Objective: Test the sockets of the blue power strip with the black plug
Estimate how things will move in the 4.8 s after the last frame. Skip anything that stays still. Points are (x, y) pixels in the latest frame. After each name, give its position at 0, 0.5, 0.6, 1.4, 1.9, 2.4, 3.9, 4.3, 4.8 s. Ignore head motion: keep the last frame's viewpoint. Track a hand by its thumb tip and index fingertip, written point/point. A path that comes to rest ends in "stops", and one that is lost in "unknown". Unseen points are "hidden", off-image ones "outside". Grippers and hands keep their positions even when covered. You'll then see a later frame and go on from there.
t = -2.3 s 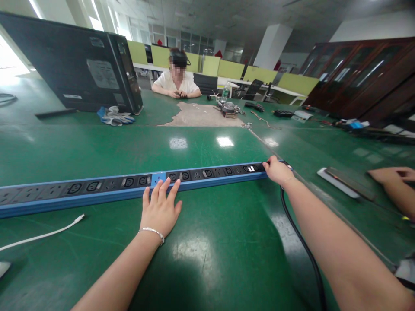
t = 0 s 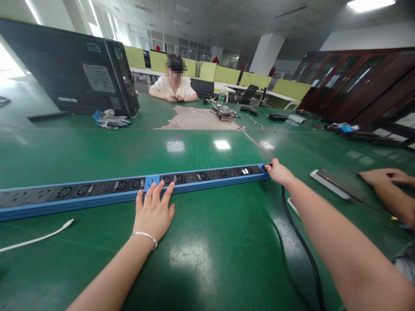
black plug with cord: (268, 167) (268, 165) (268, 165) (273, 164) (261, 166) (261, 166) (263, 165) (249, 167) (239, 169)
right hand: (265, 165)/(269, 165) (264, 165)/(269, 165) (265, 165)/(269, 165) (274, 162)/(274, 167) (261, 163)/(265, 167) (259, 164)/(263, 166) (264, 164)/(268, 167) (250, 164)/(252, 170) (238, 166)/(239, 168)

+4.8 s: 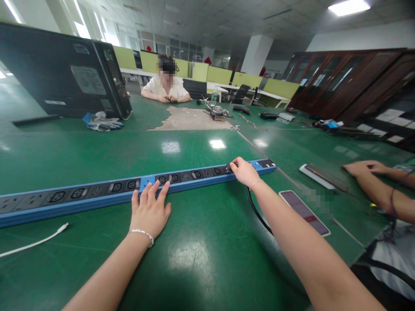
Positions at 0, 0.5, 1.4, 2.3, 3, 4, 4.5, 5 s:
black plug with cord: (232, 167) (229, 165) (230, 168) (201, 171) (188, 172) (186, 176) (187, 176) (190, 173)
left hand: (167, 202)/(167, 184) (167, 202)/(168, 184) (166, 203)/(168, 183) (167, 202)/(169, 183) (167, 202)/(169, 183) (166, 203)/(168, 183) (169, 197)/(167, 183) (192, 172)/(189, 174)
right hand: (231, 164)/(232, 165) (227, 166)/(229, 167) (227, 167)/(229, 166) (201, 169)/(200, 171) (188, 168)/(190, 169) (183, 173)/(186, 173) (194, 176)/(192, 174) (194, 180)/(190, 171)

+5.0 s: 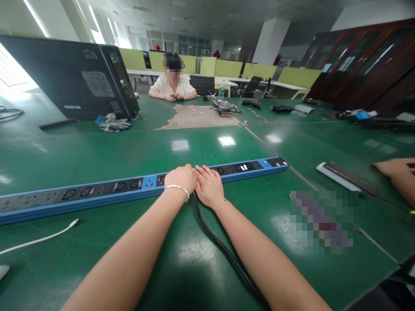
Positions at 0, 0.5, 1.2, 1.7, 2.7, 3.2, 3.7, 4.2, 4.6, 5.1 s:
black plug with cord: (191, 173) (191, 171) (184, 143) (141, 175) (150, 177) (149, 177) (149, 179) (138, 162) (84, 178) (95, 185)
left hand: (193, 172)/(191, 174) (192, 171)/(191, 173) (187, 146)/(187, 143) (140, 173)/(142, 171) (153, 177)/(153, 176) (153, 178)/(152, 177) (154, 178)/(152, 177) (141, 161)/(139, 158) (87, 176)/(80, 179) (97, 181)/(91, 183)
right hand: (196, 180)/(192, 171) (194, 185)/(191, 172) (191, 184)/(191, 171) (191, 184)/(191, 171) (191, 184)/(191, 171) (191, 184)/(192, 170) (183, 186)/(185, 172) stops

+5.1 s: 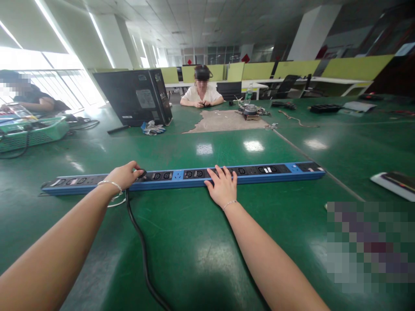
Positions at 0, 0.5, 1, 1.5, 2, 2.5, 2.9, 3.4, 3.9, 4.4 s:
black plug with cord: (140, 174) (142, 174) (142, 173) (143, 174) (143, 175) (143, 174) (143, 174) (141, 175) (157, 167) (173, 172)
left hand: (142, 171)/(138, 172) (144, 171)/(139, 171) (146, 173)/(142, 173) (147, 174)/(143, 174) (147, 174)/(143, 174) (147, 174)/(142, 173) (148, 173)/(142, 174) (145, 171)/(138, 173) (159, 165)/(155, 166) (177, 170)/(172, 172)

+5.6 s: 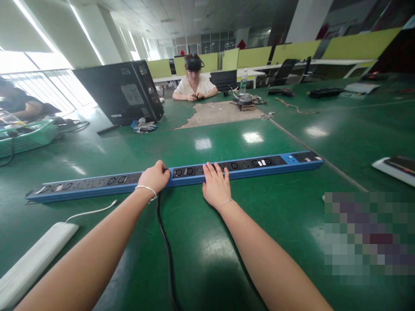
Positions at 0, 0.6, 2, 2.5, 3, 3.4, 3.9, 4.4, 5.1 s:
black plug with cord: (165, 172) (165, 175) (165, 174) (156, 154) (207, 163) (204, 165) (202, 168) stops
left hand: (168, 170)/(165, 171) (160, 170)/(162, 174) (160, 181)/(162, 170) (163, 182)/(161, 171) (168, 183)/(162, 170) stops
right hand: (206, 182)/(204, 166) (206, 182)/(204, 166) (160, 177)/(164, 170) (152, 157)/(152, 145) (207, 161)/(204, 159) (203, 164)/(202, 160) (199, 169)/(200, 165) (198, 169)/(200, 165) (199, 170)/(200, 168)

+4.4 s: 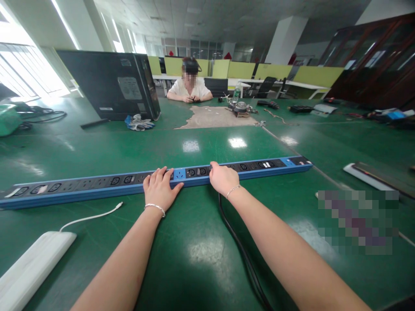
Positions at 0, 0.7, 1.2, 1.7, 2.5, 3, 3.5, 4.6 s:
black plug with cord: (213, 169) (212, 169) (212, 169) (212, 169) (213, 169) (216, 158) (267, 158) (257, 163)
left hand: (180, 183)/(172, 170) (182, 182)/(173, 170) (203, 180)/(196, 168) (203, 179)/(200, 169) stops
right hand: (213, 169)/(211, 165) (213, 170)/(212, 169) (211, 169)/(211, 168) (212, 167)/(210, 165) (212, 168)/(209, 164) (216, 157)/(212, 153) (269, 154)/(266, 154) (255, 161)/(259, 163)

